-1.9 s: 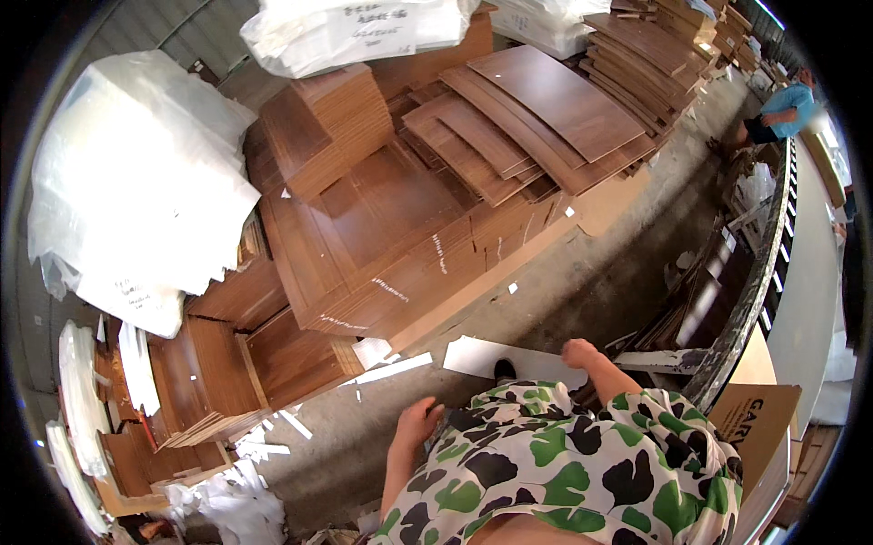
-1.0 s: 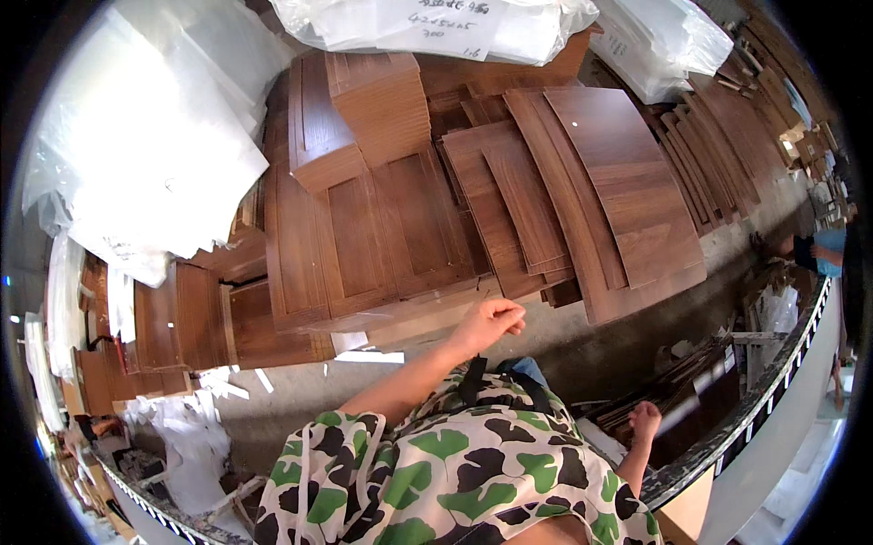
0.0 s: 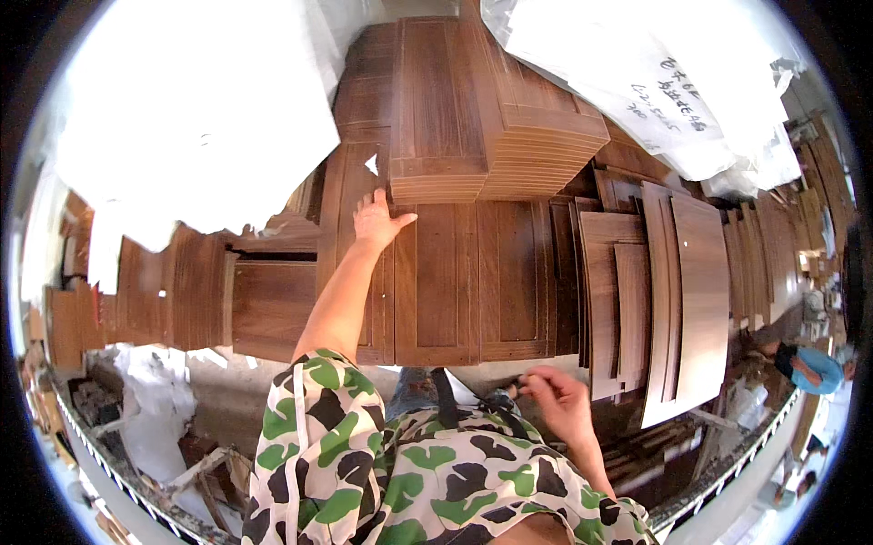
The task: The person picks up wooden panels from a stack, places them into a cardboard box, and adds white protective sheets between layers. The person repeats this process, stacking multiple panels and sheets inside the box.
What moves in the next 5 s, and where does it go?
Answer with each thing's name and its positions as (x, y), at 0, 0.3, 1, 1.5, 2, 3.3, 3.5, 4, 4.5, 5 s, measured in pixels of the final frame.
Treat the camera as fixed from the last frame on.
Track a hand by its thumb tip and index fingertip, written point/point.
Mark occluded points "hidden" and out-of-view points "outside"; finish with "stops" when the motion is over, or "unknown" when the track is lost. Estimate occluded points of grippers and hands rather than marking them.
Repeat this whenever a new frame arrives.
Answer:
bunch of brown wooden panels: (689, 300) (689, 300) (689, 300) (689, 300) (685, 314) (579, 390) (444, 384) (393, 352) (417, 309) (412, 308)
left hand: (411, 216)/(380, 193) (409, 208)/(380, 193) (400, 204)/(375, 196) (628, 340)/(622, 329) (650, 334)/(625, 322) (483, 429)/(466, 412) (373, 451)/(360, 439) (376, 422)/(372, 424) (421, 380)/(413, 386) (518, 378)/(508, 361)
right hand: (536, 382)/(533, 375) (511, 380)/(512, 373) (533, 404)/(536, 396) (728, 375)/(724, 375) (718, 351)/(705, 355) (638, 465)/(640, 441) (568, 441)/(567, 411) (489, 338)/(490, 319) (503, 266)/(501, 242) (700, 346)/(706, 339)

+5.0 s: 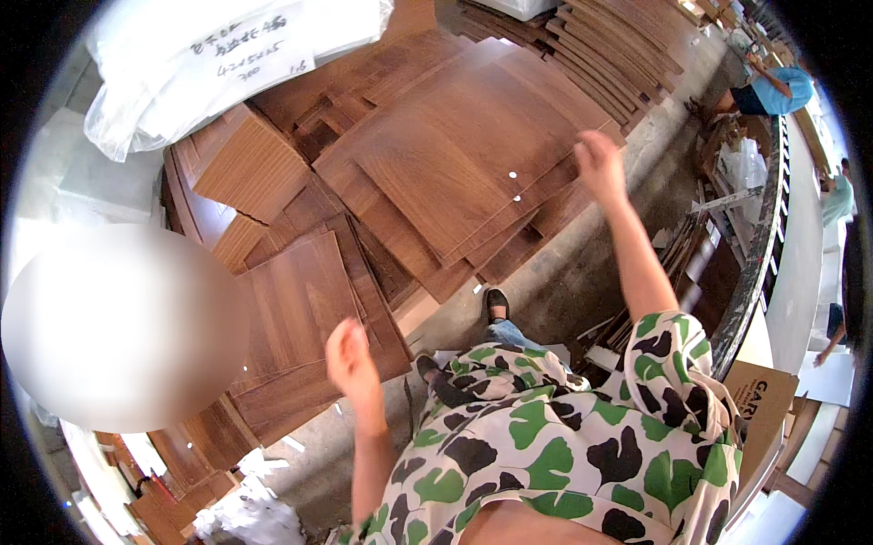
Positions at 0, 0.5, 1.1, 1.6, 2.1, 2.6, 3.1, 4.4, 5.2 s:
bunch of brown wooden panels: (464, 161) (481, 148) (495, 157) (480, 147) (470, 150) (441, 207) (298, 359) (309, 349) (321, 344)
left hand: (358, 332)/(346, 323) (427, 228)/(410, 235) (428, 281)/(420, 270) (419, 254)/(404, 279) (402, 230)/(389, 239) (362, 294)/(353, 299) (275, 439)/(280, 438) (343, 446)/(352, 444) (348, 441)/(350, 435)
right hand: (575, 149)/(577, 136) (591, 123)/(593, 106) (597, 144)/(602, 135) (570, 127)/(585, 109) (560, 95)/(568, 91) (571, 133)/(579, 128) (381, 276)/(392, 257) (314, 244)/(315, 223) (408, 340)/(417, 334)

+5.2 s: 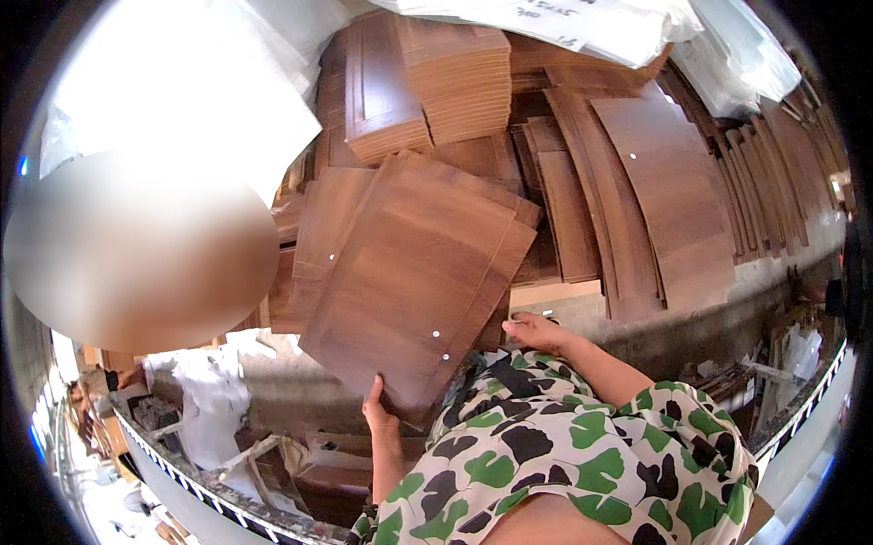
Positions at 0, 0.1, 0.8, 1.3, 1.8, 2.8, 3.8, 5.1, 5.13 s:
bunch of brown wooden panels: (416, 279) (419, 279) (424, 275) (415, 266) (414, 257) stops
left hand: (380, 379)/(380, 374) (384, 380)/(385, 373) (429, 380)/(429, 374) (431, 355)/(430, 352) (427, 385)/(419, 385) (654, 251)/(646, 254) (604, 242)/(597, 239) (642, 267)/(609, 260) (648, 266)/(614, 256)
right hand: (504, 324)/(508, 323) (499, 320)/(494, 315) (509, 293)/(496, 300) (509, 306)/(498, 318) (622, 339)/(614, 335) (736, 242)/(742, 255) (695, 266)/(700, 264) (722, 252)/(720, 257) (723, 252)/(722, 257)

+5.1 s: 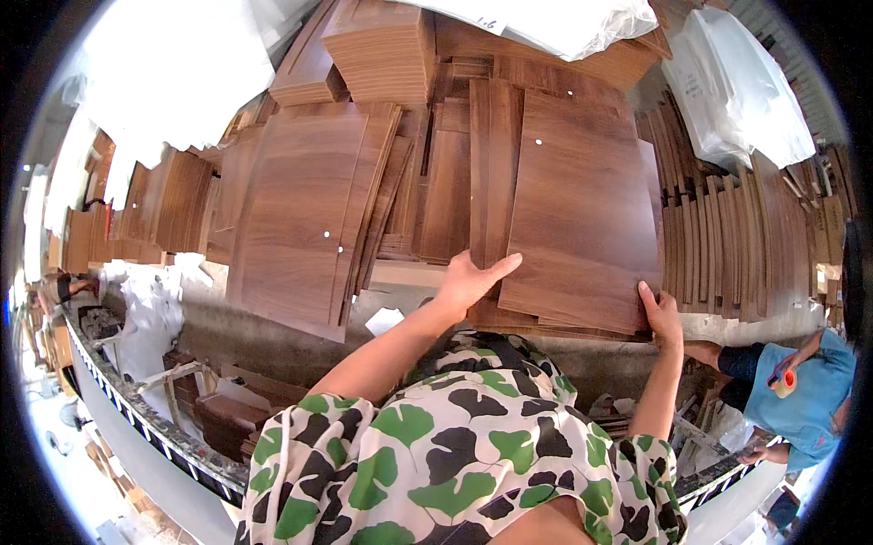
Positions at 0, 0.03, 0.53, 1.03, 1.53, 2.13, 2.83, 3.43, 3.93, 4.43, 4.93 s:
bunch of brown wooden panels: (566, 211) (569, 210) (563, 210) (492, 216) (290, 229) (301, 189) (313, 176) (319, 169) stops
bunch of brown wooden panels: hidden hidden hidden hidden (544, 180) (544, 180) (544, 180) (542, 206) (558, 207) (555, 212) (539, 228)
left hand: (514, 267)/(491, 254) (521, 267)/(497, 250) (513, 283)/(482, 261) (434, 355)/(413, 322) (325, 343)/(312, 333) (322, 258)/(319, 266) (343, 242)/(350, 259) (391, 239)/(386, 255) (415, 227)/(406, 221) (410, 236)/(400, 233) (403, 278)/(394, 268)
right hand: (640, 284)/(642, 292) (641, 284)/(644, 291) (634, 290)/(642, 288) (603, 359)/(620, 334) (413, 228)/(424, 201) (369, 149)/(371, 125) (470, 182)/(479, 161) (646, 271)/(650, 272) (588, 296)/(612, 283) (631, 299)/(626, 297) (625, 319)/(633, 310)

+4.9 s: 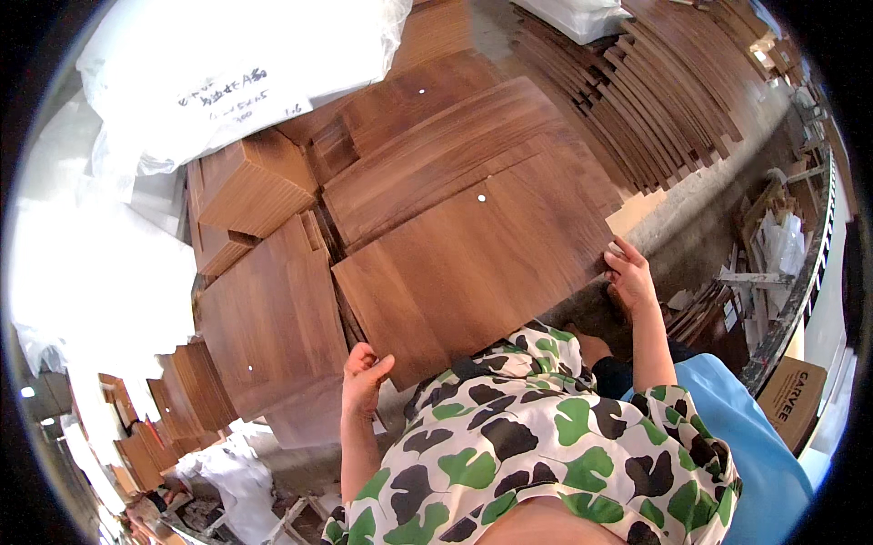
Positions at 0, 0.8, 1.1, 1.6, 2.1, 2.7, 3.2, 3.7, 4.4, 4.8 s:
bunch of brown wooden panels: (471, 238) (471, 214) (474, 206) (469, 211) (463, 215) (332, 320) (271, 351) (279, 332) (278, 321) (279, 323)
left hand: (391, 359)/(379, 354) (385, 308)/(383, 316) (396, 294)/(382, 295) (391, 283)/(365, 290) (385, 280)/(371, 287) (276, 380)/(275, 380) (226, 388)/(229, 382) (233, 371)/(238, 369) (235, 359)/(232, 367) (244, 364)/(236, 367)
right hand: (609, 253)/(613, 237) (594, 214)/(605, 215) (586, 178)/(613, 155) (568, 163)/(585, 155) (596, 172)/(605, 171) (465, 263)/(485, 255) (346, 339)/(372, 318) (354, 306)/(388, 289) (361, 282)/(384, 269) (374, 268)/(401, 255)

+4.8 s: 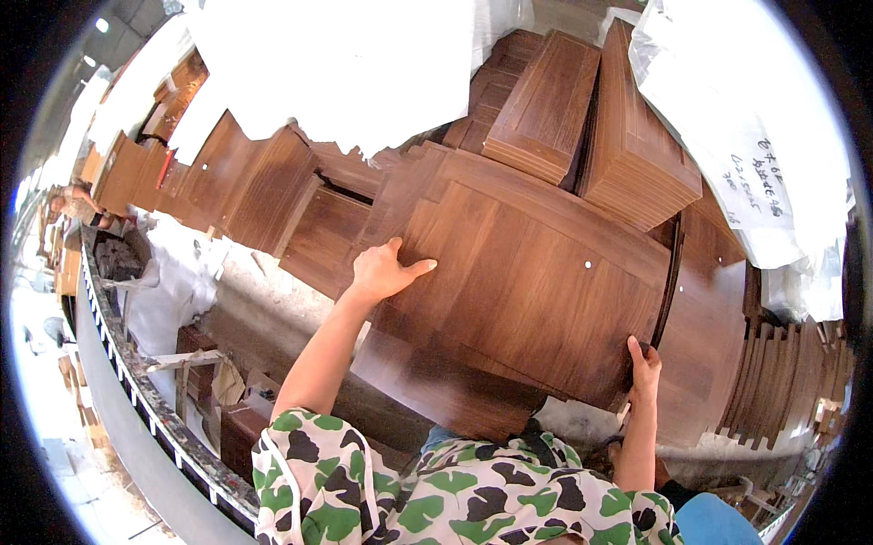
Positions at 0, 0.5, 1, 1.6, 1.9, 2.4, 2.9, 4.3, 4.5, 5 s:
bunch of brown wooden panels: (518, 279) (537, 289) (569, 295) stops
bunch of brown wooden panels: (703, 347) (703, 347) (685, 357) (696, 374) (697, 371) (704, 370) (694, 363) (705, 370) (711, 367) (714, 356)
left hand: (433, 266)/(395, 245) (438, 252)/(401, 237) (605, 443)/(608, 423) (617, 396)/(606, 378) (628, 397)/(610, 371) (647, 420)/(661, 396) (643, 411)/(653, 382) (635, 371)/(613, 357) (645, 378)/(620, 360) (656, 369)/(634, 357)
right hand: (633, 338)/(634, 340) (628, 337)/(638, 340) (694, 420)/(698, 422) (698, 404)/(708, 401) (704, 413)/(702, 415) (703, 421)/(701, 421) (702, 420)/(703, 420) (702, 402)/(705, 405) (710, 396)/(704, 400) (710, 387)/(708, 387)

